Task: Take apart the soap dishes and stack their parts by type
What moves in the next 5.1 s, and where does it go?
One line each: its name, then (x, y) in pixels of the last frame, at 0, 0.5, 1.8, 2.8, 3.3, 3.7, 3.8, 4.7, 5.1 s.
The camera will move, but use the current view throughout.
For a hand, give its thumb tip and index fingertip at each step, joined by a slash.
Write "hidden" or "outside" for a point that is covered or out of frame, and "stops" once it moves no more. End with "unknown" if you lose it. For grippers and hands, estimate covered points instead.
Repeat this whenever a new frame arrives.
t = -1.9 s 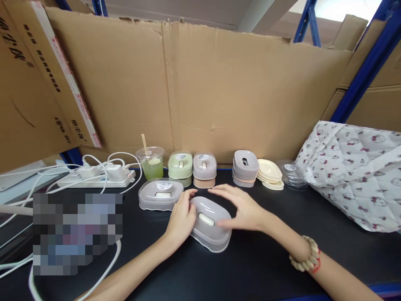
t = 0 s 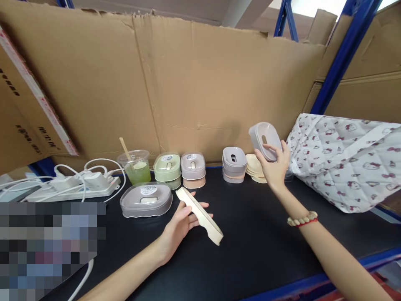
grey slotted soap dish shell: (266, 140) (233, 153) stops
cream soap dish base: (200, 216) (201, 217) (258, 139) (256, 160) stops
clear soap dish lid: (146, 195) (146, 195) (154, 192) (212, 200) (280, 156) (279, 160) stops
grey slotted soap dish shell: (146, 203) (146, 203) (155, 199) (210, 215) (219, 223) (210, 210) (209, 209) (267, 144) (263, 154)
cream soap dish base: (148, 201) (148, 201) (152, 199) (209, 212) (219, 221) (210, 208) (209, 208) (210, 209) (225, 223)
left hand: (192, 203)/(199, 192) (191, 203)/(195, 193) (169, 205)/(160, 181) (200, 231)/(187, 193) (204, 244)/(196, 198) (202, 219)/(195, 193) (202, 216)/(193, 191) (200, 207)/(193, 189) (214, 238)/(212, 217)
right hand: (256, 149)/(261, 147) (223, 156)/(229, 156) (266, 153)/(258, 147) (217, 219)/(203, 192) (270, 158)/(277, 153) (259, 157)/(258, 153) (248, 162)/(244, 157) (256, 155)/(269, 139) (257, 153)/(258, 157)

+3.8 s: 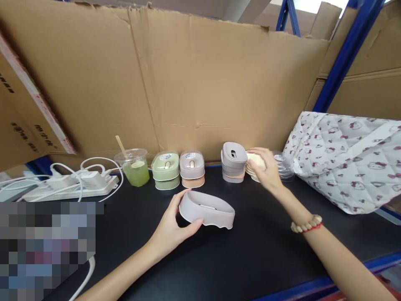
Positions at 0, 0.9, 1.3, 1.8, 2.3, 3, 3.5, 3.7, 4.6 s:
grey slotted soap dish shell: (207, 210) (268, 142) (264, 153) (259, 154) (259, 154) (259, 154) (259, 154) (259, 154) (255, 157)
cream soap dish base: (207, 208) (209, 209) (224, 224) (210, 198) (238, 148) (239, 151) (274, 136) (280, 136) (248, 201)
left hand: (200, 217)/(192, 191) (198, 207)/(191, 188) (212, 240)/(211, 218) (196, 207)/(191, 208) (188, 203)/(185, 191) (187, 203)/(190, 195) (190, 204)/(194, 199) stops
right hand: (248, 161)/(245, 156) (256, 154)/(270, 137) (258, 152)/(259, 156) (242, 178)/(231, 164) (250, 160)/(239, 153) (245, 160)/(238, 157) (281, 149)/(272, 144) (287, 144)/(281, 138) (254, 169)/(250, 161)

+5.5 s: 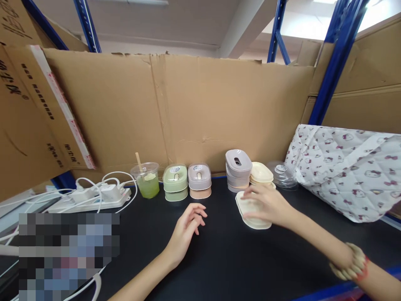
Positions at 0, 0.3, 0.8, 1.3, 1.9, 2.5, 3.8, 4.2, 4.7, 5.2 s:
cream soap dish base: (252, 210) (254, 207) (259, 169) (262, 169) (262, 169) (262, 169) (262, 169) (262, 169) (262, 169) hidden
clear soap dish lid: (199, 172) (199, 172) (199, 172) (196, 172) (195, 208) (282, 169) stops
grey slotted soap dish shell: (199, 179) (199, 179) (199, 179) (196, 179) (188, 222) (203, 222) (237, 157) (247, 165) (242, 172) (252, 160)
cream soap dish base: (199, 176) (199, 176) (199, 176) (197, 176) (189, 219) (200, 219) (198, 220) (192, 210) (194, 208) (198, 211)
left hand: (202, 215)/(204, 210) (205, 217)/(205, 212) (200, 213)/(200, 208) (197, 212)/(199, 207) (184, 200)/(200, 198) (181, 196)/(211, 210) (189, 209)/(214, 212) (181, 201)/(207, 199) (190, 198)/(203, 200) (195, 201)/(210, 207)
right hand: (241, 214)/(240, 199) (261, 222)/(262, 222) (258, 175)/(258, 176) (191, 182)/(194, 160) (190, 226)/(186, 193) (275, 174)/(277, 167) (228, 159)/(234, 156) (212, 211)/(213, 176) (239, 194)/(249, 171) (252, 157)/(257, 165)

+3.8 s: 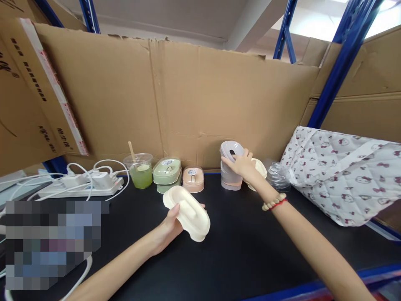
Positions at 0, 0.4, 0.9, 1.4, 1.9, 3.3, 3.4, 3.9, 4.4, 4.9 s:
grey slotted soap dish shell: (232, 154) (240, 162) (236, 170) (247, 158) (243, 158) (240, 155) stops
cream soap dish base: (187, 212) (180, 202) (184, 201) (188, 204) (190, 206) (226, 184) (226, 184) (243, 157) (258, 163) (258, 167)
clear soap dish lid: (193, 175) (193, 175) (193, 175) (193, 175) (193, 175) (193, 175) (193, 175) (193, 175) (201, 183) (212, 201)
pink slotted soap dish shell: (193, 181) (193, 181) (193, 181) (193, 181) (193, 181) (193, 181) (193, 181) (193, 181) (202, 193) (212, 210)
cream soap dish base: (193, 178) (193, 178) (193, 178) (193, 178) (193, 178) (193, 178) (193, 178) (193, 178) (202, 193) (212, 208)
left hand: (178, 201)/(204, 207) (170, 192)/(198, 193) (181, 190)/(194, 194) (185, 194)/(200, 201) (185, 196)/(201, 203) (218, 170)/(230, 172) (214, 169)/(227, 171) (225, 143)/(243, 156) (207, 205)/(211, 182) (209, 224)/(201, 186)
right hand: (223, 156)/(230, 153) (201, 205)/(206, 170) (231, 191)/(243, 169) (247, 156)/(251, 164) (243, 158)/(248, 159) (240, 152)/(242, 149) (241, 147)/(243, 149) (256, 164)/(244, 154) (255, 168)/(254, 166) (207, 224)/(201, 194)

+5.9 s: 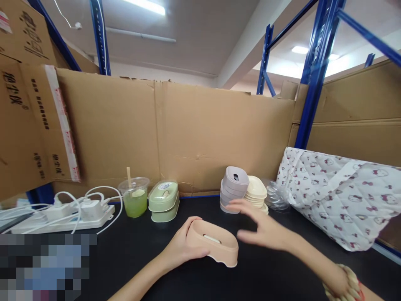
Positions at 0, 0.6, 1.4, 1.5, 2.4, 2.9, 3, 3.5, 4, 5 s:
pink slotted soap dish shell: (213, 242) (208, 237) (243, 173) (249, 167) (230, 179) stops
cream soap dish base: (212, 240) (209, 244) (204, 232) (205, 231) (257, 169) (256, 184) stops
clear soap dish lid: (163, 191) (163, 191) (163, 191) (163, 191) (163, 191) (164, 191) (169, 195) (199, 217) (269, 169) (270, 192)
green slotted soap dish shell: (163, 198) (163, 198) (163, 198) (163, 198) (163, 198) (164, 198) (169, 202) (199, 231) (213, 242) (209, 242)
cream soap dish base: (165, 193) (165, 193) (165, 193) (165, 193) (165, 193) hidden hidden hidden (213, 240) (209, 241)
left hand: (206, 252)/(202, 222) (203, 237)/(200, 214) (184, 208)/(197, 214) (185, 209)/(198, 215) (183, 213)/(200, 217) (173, 212)/(169, 194) (176, 211)/(174, 197) (199, 243)/(198, 212) (201, 256)/(195, 212) (203, 268)/(202, 221)
right hand: (236, 232)/(225, 208) (215, 248)/(205, 227) (245, 184)/(242, 179) (246, 174)/(247, 169) (266, 185)/(259, 175) (260, 189)/(256, 187) (263, 185)/(257, 184) (186, 231)/(190, 202) (258, 182)/(264, 161) (217, 276)/(204, 232)

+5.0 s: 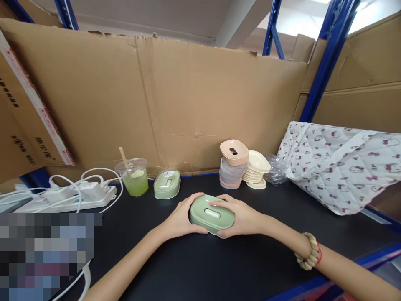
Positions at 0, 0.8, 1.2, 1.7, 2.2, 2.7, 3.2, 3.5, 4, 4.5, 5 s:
green slotted soap dish shell: (212, 214) (266, 140) (239, 138) (233, 147) stops
cream soap dish base: (212, 213) (219, 219) (220, 217) (214, 197) (260, 160) stops
clear soap dish lid: (167, 180) (167, 180) (167, 180) (167, 180) (173, 180) (206, 199) (233, 173) (277, 165) (273, 166) stops
green slotted soap dish shell: (167, 186) (167, 186) (167, 186) (167, 186) (173, 187) (208, 208) (211, 215) (213, 215) (208, 211) (209, 192) (233, 140)
cream soap dish base: (168, 183) (168, 183) (168, 183) (168, 183) (185, 193) (203, 205) (210, 214) (212, 213) (207, 209) (208, 217) (209, 213)
left hand: (206, 235)/(205, 196) (208, 231)/(210, 206) (208, 227)/(211, 209) (202, 204)/(205, 202) (186, 196)/(181, 185) (209, 221)/(198, 184) (206, 232)/(201, 192) (206, 231)/(201, 193) (206, 225)/(196, 194) (206, 222)/(198, 188) (206, 222)/(200, 194)
right hand: (220, 241)/(207, 205) (254, 154)/(264, 144) (233, 147)/(237, 145) (219, 204)/(212, 180) (260, 162)/(257, 159) (220, 201)/(219, 179) (232, 189)/(233, 162) (270, 153)/(273, 147) (232, 199)/(226, 178) (212, 212)/(206, 188) (217, 147)/(232, 147)

